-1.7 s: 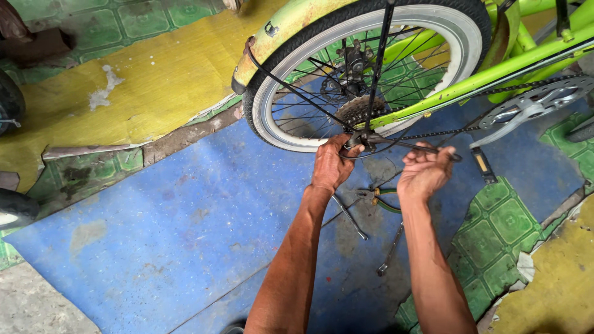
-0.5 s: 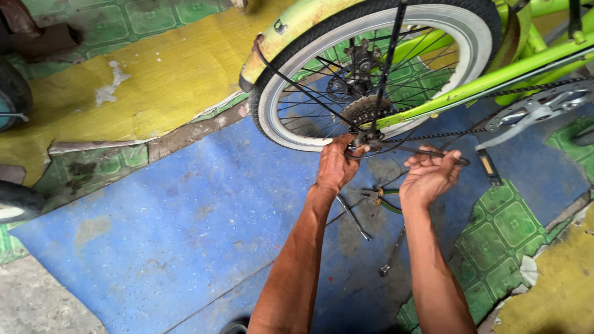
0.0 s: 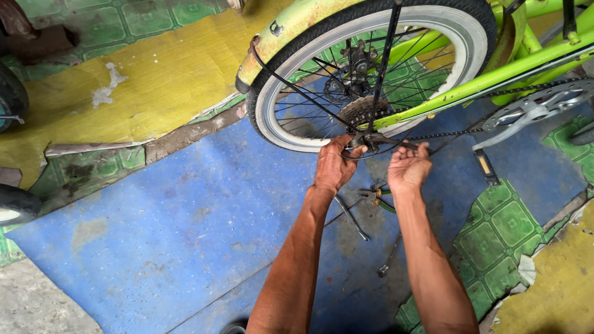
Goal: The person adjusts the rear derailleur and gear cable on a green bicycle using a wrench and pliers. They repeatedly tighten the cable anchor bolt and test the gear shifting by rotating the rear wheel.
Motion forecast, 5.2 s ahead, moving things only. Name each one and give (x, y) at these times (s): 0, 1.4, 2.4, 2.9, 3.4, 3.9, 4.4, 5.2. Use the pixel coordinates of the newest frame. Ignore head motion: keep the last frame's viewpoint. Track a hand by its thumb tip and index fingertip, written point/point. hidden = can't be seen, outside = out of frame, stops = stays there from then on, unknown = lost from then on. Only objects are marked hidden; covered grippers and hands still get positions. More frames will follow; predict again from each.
dark metal wrench: (397, 142) (404, 145) (416, 154) (403, 143) (421, 142) (416, 146) (394, 141) (426, 150)
right hand: (429, 140)/(419, 143) (434, 144)/(423, 146) (443, 154)/(440, 150) (433, 142)/(422, 145) (451, 142)/(447, 139) (453, 148)/(438, 149) (422, 137)/(414, 141) (445, 148)/(432, 148)

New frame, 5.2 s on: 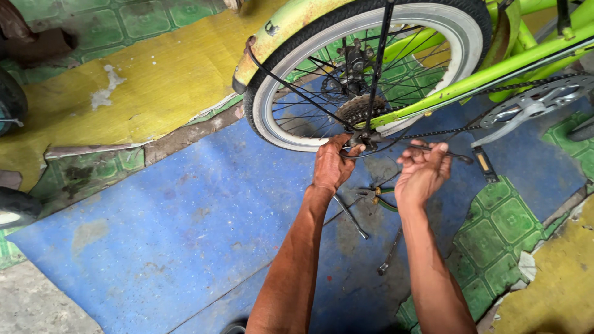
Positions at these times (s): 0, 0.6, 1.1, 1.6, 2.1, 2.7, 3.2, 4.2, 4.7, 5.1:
dark metal wrench: (423, 148) (403, 146) (395, 140) (421, 148) (398, 143) (416, 140) (411, 145) (403, 139) (406, 146) (394, 144)
right hand: (443, 145)/(430, 146) (422, 142)/(413, 146) (419, 135)/(411, 137) (445, 144)/(431, 145) (416, 139)/(410, 142) (431, 135)/(420, 136) (433, 141)/(421, 144) (423, 132)/(413, 135) (429, 141)/(417, 144) (409, 138)/(403, 141)

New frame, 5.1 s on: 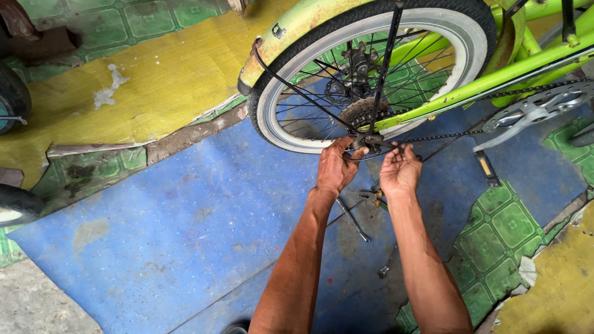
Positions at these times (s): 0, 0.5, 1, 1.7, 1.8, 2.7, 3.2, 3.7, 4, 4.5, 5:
dark metal wrench: (396, 147) (423, 146) (409, 151) (423, 142) (422, 145) (392, 146) (427, 152) (401, 148) (395, 145) (425, 152) (397, 146)
right hand: (412, 141)/(406, 144) (433, 143)/(427, 142) (428, 147)/(418, 150) (435, 138)/(426, 139) (437, 144)/(429, 143) (411, 136)/(405, 138) (444, 149)/(432, 149) (417, 141)/(410, 144) (412, 136)/(405, 138) (445, 147)/(432, 147) (413, 139)/(407, 142)

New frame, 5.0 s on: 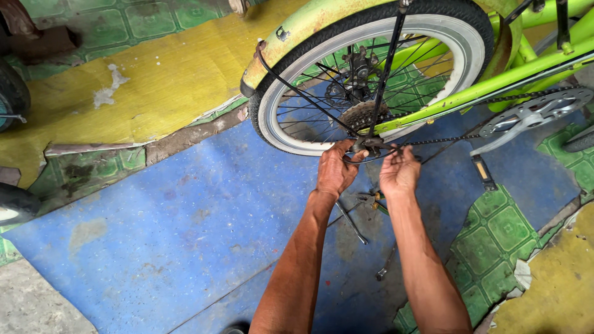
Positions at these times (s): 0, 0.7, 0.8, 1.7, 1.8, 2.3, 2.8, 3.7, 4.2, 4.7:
dark metal wrench: (395, 149) (417, 153) (423, 156) (388, 152) (388, 151) (426, 152) (397, 150) (422, 171) (362, 219) (362, 219)
rear derailleur: (360, 147) (360, 147) (361, 146) (361, 146) (362, 145) (361, 147) (362, 146) (353, 163) (339, 161) hidden
left hand: (366, 153)/(354, 141) (366, 153)/(353, 143) (367, 152)/(354, 141) (366, 153)/(354, 142) (367, 153)/(354, 142) (367, 153)/(353, 142) (367, 152)/(353, 141) (355, 169)/(348, 164) (345, 170)/(341, 160) unknown
right hand: (411, 143)/(405, 145) (430, 150)/(424, 148) (440, 153)/(429, 153) (399, 143)/(392, 144) (401, 143)/(395, 144) (446, 147)/(433, 147) (410, 141)/(402, 142) (441, 163)/(432, 166) (368, 208)/(378, 207) outside

